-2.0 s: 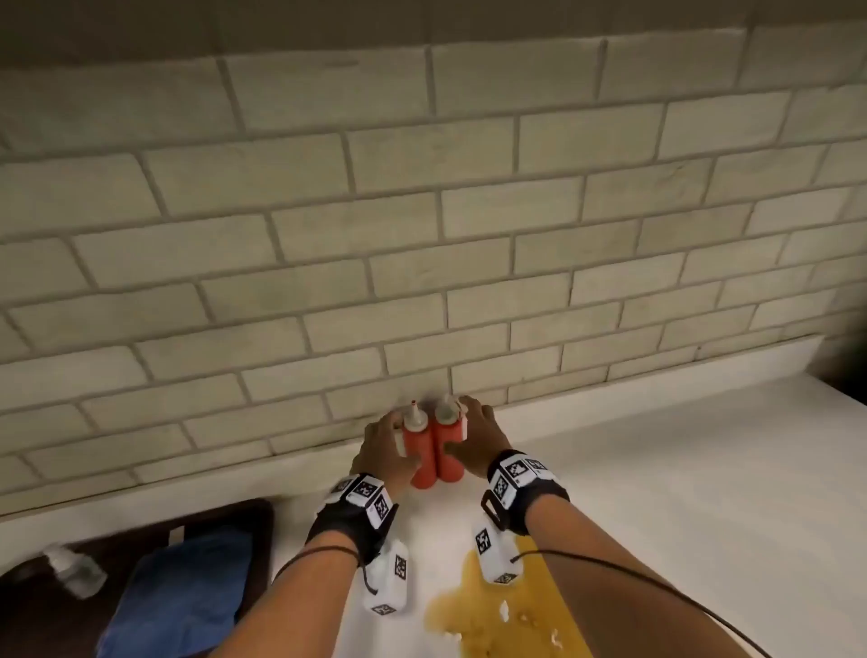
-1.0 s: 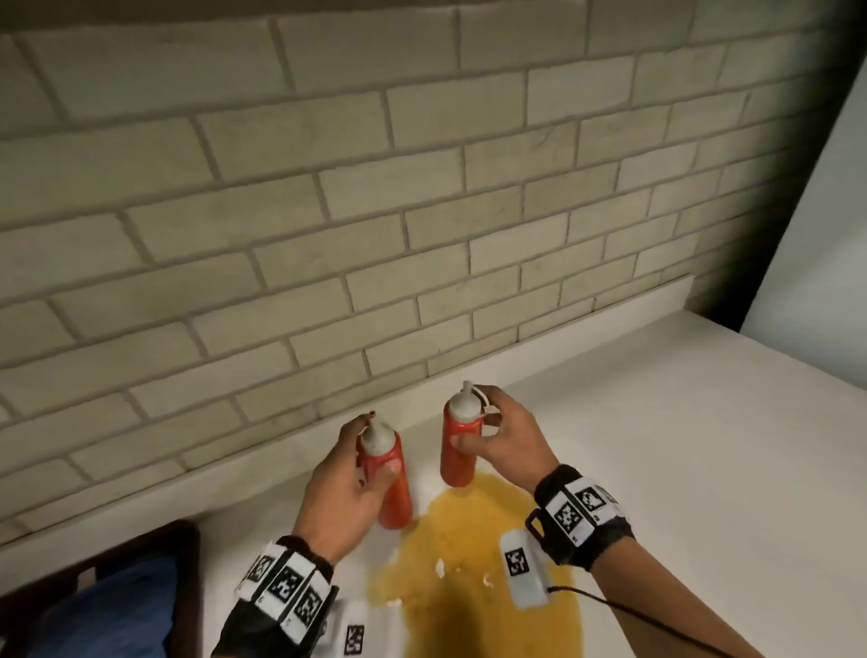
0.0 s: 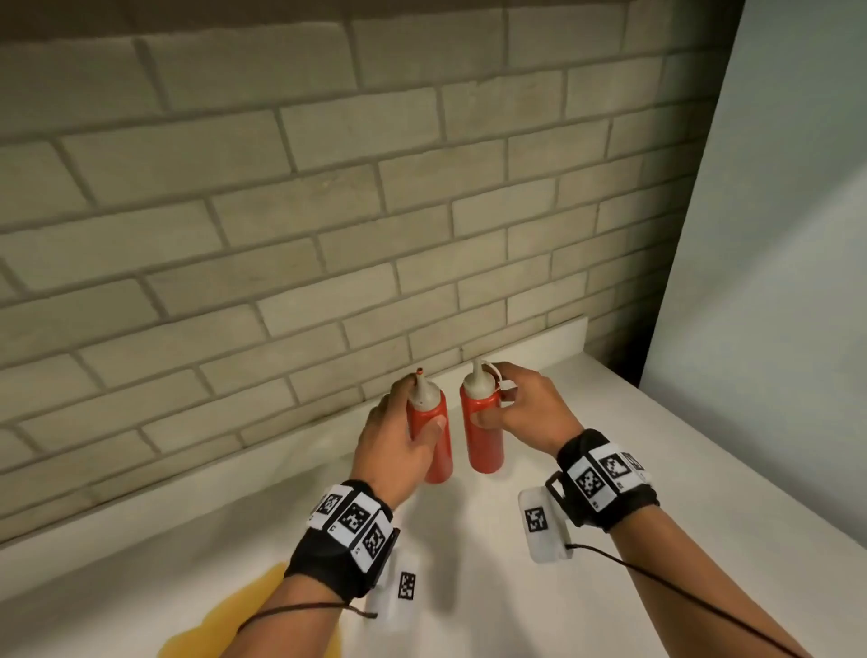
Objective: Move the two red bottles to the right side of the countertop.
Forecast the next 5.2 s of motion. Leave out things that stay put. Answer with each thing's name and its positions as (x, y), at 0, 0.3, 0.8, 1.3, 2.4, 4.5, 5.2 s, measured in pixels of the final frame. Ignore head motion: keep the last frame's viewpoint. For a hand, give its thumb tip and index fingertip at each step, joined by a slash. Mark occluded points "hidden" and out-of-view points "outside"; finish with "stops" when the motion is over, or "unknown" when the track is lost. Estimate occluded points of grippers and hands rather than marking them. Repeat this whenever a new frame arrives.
red squeeze bottle: (432, 434) (443, 396) (441, 388) (442, 392) (418, 430) stops
red squeeze bottle: (482, 423) (480, 382) (472, 374) (468, 375) (373, 475) stops
left hand: (439, 420)/(419, 375) (451, 382)/(431, 347) (445, 374)/(432, 346) (443, 379)/(432, 356) unknown
right hand: (476, 421)/(477, 375) (472, 383)/(471, 351) (461, 376)/(458, 352) (457, 376)/(455, 356) unknown

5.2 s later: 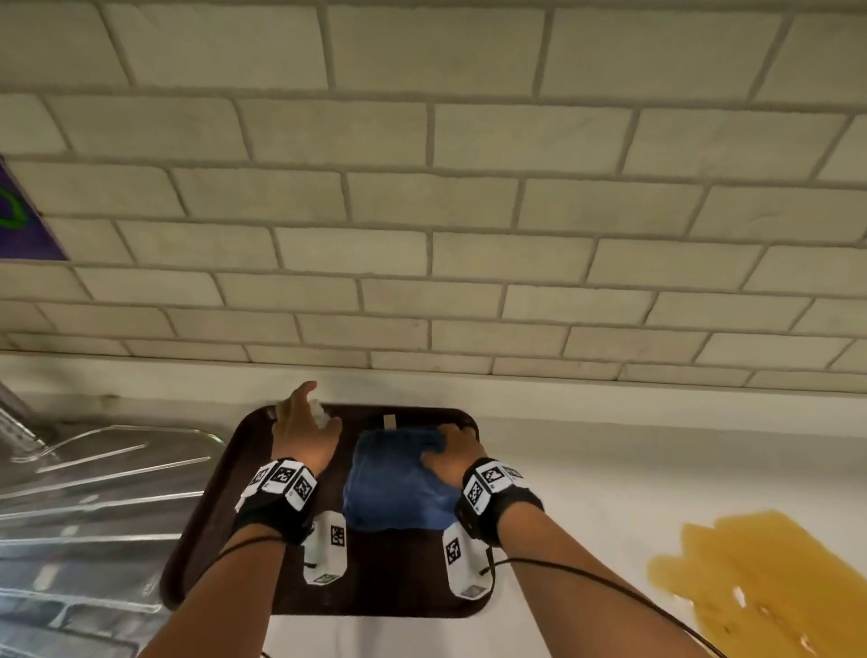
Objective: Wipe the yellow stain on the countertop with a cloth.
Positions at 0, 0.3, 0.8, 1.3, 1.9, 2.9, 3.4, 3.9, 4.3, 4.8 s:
small clear spray bottle: (317, 414) (319, 420) (327, 429) (429, 603) outside (626, 643) outside outside (705, 615) (668, 568)
blue cloth: (398, 479) (395, 478) (396, 474) (524, 632) outside outside outside outside outside (831, 543)
left hand: (337, 424)/(315, 387) (328, 418)/(319, 415) (338, 430)/(334, 421) (459, 608)/(468, 546) outside outside outside outside (830, 642)/(808, 593) (758, 575)/(748, 543)
right hand: (421, 452)/(431, 441) (434, 469)/(455, 431) (418, 456)/(418, 449) (549, 591)/(547, 560) outside outside outside outside outside/(864, 599) (790, 579)/(771, 507)

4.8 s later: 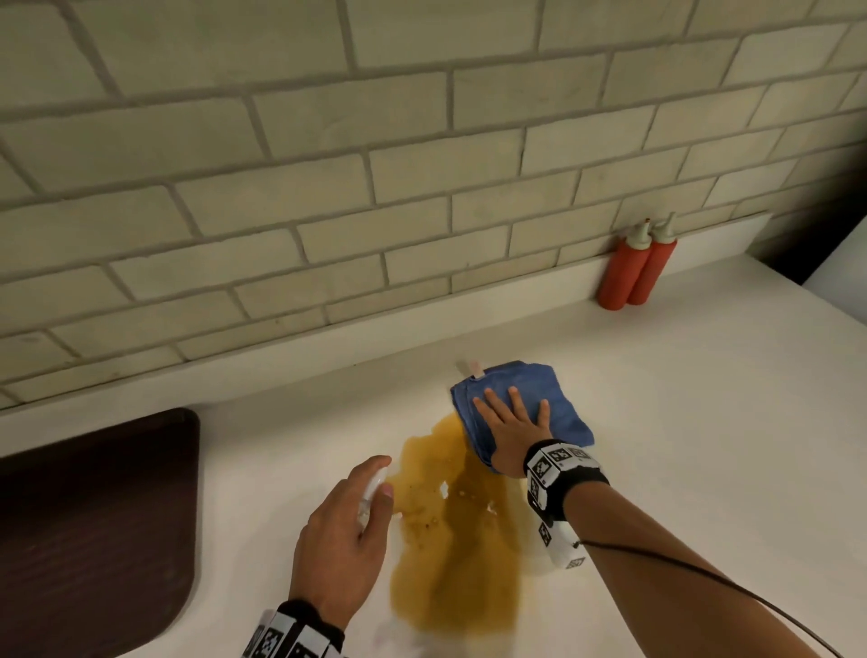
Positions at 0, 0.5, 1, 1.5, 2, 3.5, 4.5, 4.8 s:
small clear spray bottle: (370, 497) (337, 531) (333, 491) (322, 507) (309, 546) (278, 539) (302, 554) (300, 550)
blue cloth: (520, 411) (491, 444) (505, 421) (499, 482) (468, 427) (386, 463) (446, 489) (454, 444)
left hand: (387, 488)/(390, 458) (356, 514)/(362, 473) (344, 487)/(348, 459) (336, 499)/(337, 470) (326, 533)/(325, 498) (294, 526)/(285, 483) (320, 538)/(316, 494) (316, 536)/(314, 492)
right hand: (493, 454)/(479, 397) (481, 490)/(449, 437) (479, 459)/(463, 405) (481, 536)/(454, 469) (449, 462)/(427, 413) (382, 519)/(344, 471) (425, 565)/(412, 517) (420, 481)/(416, 437)

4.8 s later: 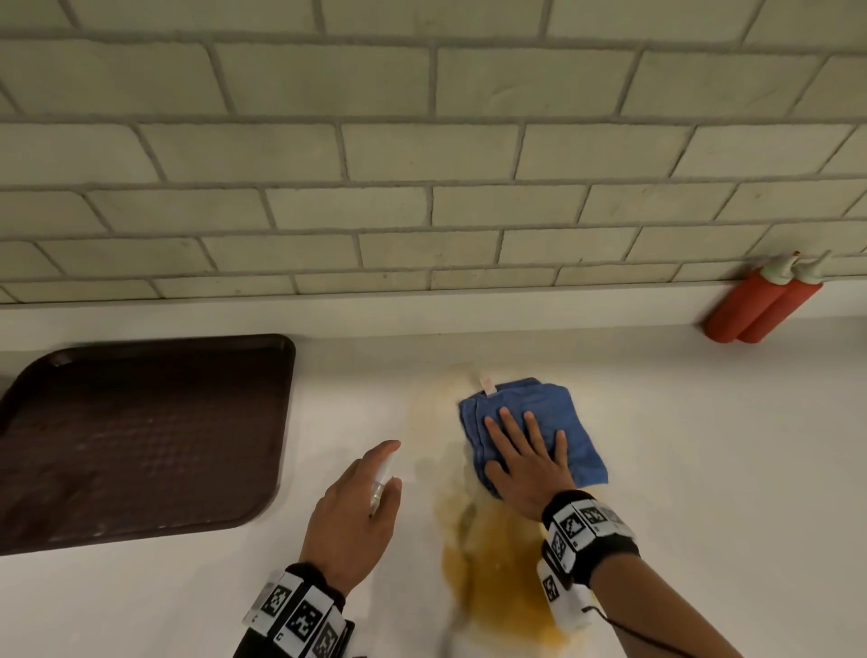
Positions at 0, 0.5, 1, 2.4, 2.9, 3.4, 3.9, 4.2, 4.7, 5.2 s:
small clear spray bottle: (379, 488) (386, 489) (359, 436) (370, 442) (385, 430) (361, 415) (360, 438) (399, 430) (470, 412) (469, 425)
blue cloth: (530, 434) (578, 473) (493, 402) (536, 428) (597, 461) (493, 384) (544, 512) (626, 489) (624, 423) (587, 446)
left hand: (396, 481)/(400, 441) (405, 482)/(410, 443) (376, 424)/(378, 390) (385, 434)/(386, 405) (401, 423)/(398, 391) (372, 418)/(368, 375) (373, 436)/(373, 398) (412, 425)/(415, 393) (482, 410)/(483, 376) (485, 419)/(478, 388)
right hand: (489, 459)/(491, 417) (524, 494)/(533, 452) (448, 426)/(453, 394) (496, 445)/(494, 411) (551, 469)/(556, 435) (452, 400)/(452, 371) (500, 538)/(495, 523) (577, 492)/(586, 454) (579, 427)/(582, 398) (560, 485)/(542, 456)

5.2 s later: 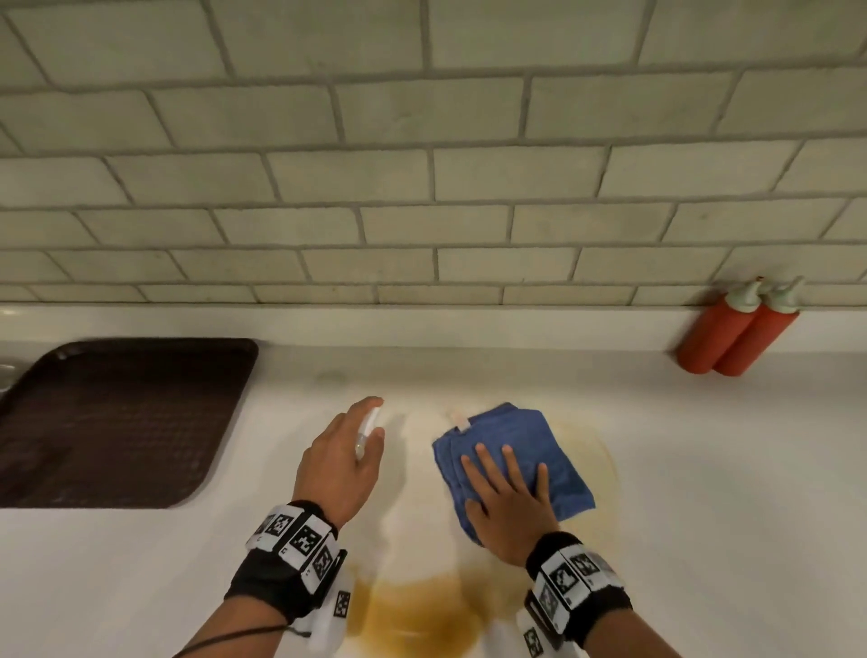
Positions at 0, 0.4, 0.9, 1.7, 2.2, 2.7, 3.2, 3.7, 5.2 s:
small clear spray bottle: (364, 434) (338, 456) (275, 459) (221, 477) (271, 484) (322, 467) (362, 497) (315, 527) (246, 551)
blue cloth: (511, 469) (521, 412) (463, 471) (355, 499) (413, 427) (552, 467) (596, 485) (489, 440) (421, 564)
left hand: (380, 429)/(381, 399) (353, 451)/(354, 426) (289, 450)/(291, 427) (240, 474)/(242, 436) (288, 482)/(293, 440) (342, 467)/(340, 424) (378, 498)/(379, 456) (333, 516)/(328, 476) (268, 546)/(281, 508)
right hand: (469, 506)/(470, 475) (478, 428)/(478, 398) (422, 503)/(428, 459) (312, 562)/(322, 524) (375, 450)/(379, 417) (505, 479)/(513, 440) (542, 493)/(549, 454) (449, 465)/(445, 431) (373, 619)/(383, 568)

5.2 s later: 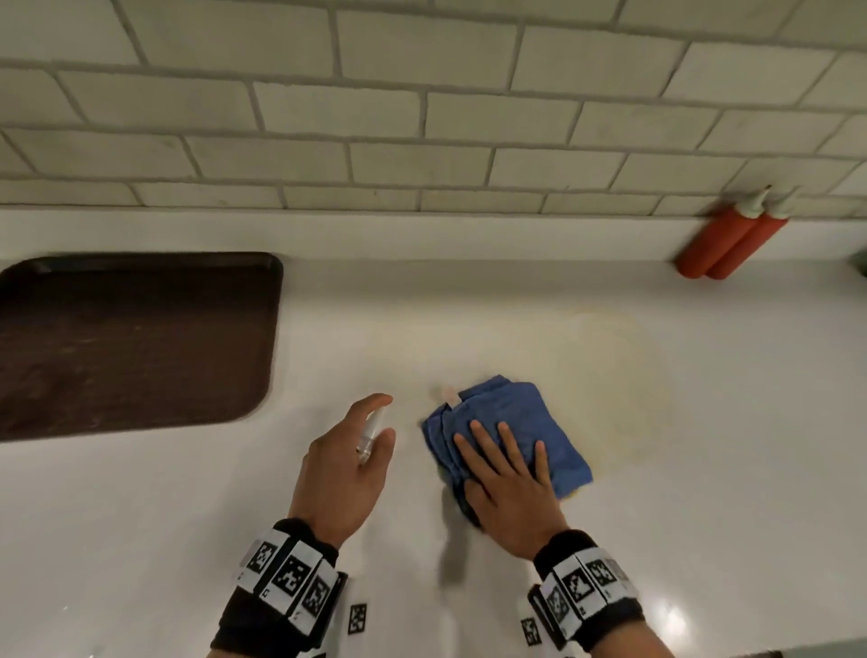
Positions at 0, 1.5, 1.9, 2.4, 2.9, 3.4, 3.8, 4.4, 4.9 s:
small clear spray bottle: (368, 437) (377, 441) (449, 409) (456, 401) (422, 387) (400, 413) (328, 405) (296, 450) (318, 484)
blue cloth: (503, 444) (459, 364) (581, 365) (626, 319) (576, 367) (551, 337) (442, 346) (514, 374) (469, 461)
left hand: (390, 431)/(394, 397) (396, 433)/(394, 400) (464, 404)/(460, 372) (471, 398)/(465, 367) (435, 384)/(427, 352) (415, 406)/(411, 374) (348, 396)/(339, 356) (319, 444)/(311, 399) (342, 473)/(332, 426)
right hand: (469, 491)/(462, 453) (430, 395)/(417, 362) (547, 388)/(540, 354) (586, 329)/(583, 304) (553, 394)/(529, 363) (515, 358)/(506, 328) (413, 385)/(401, 352) (471, 394)/(470, 358) (443, 528)/(428, 491)

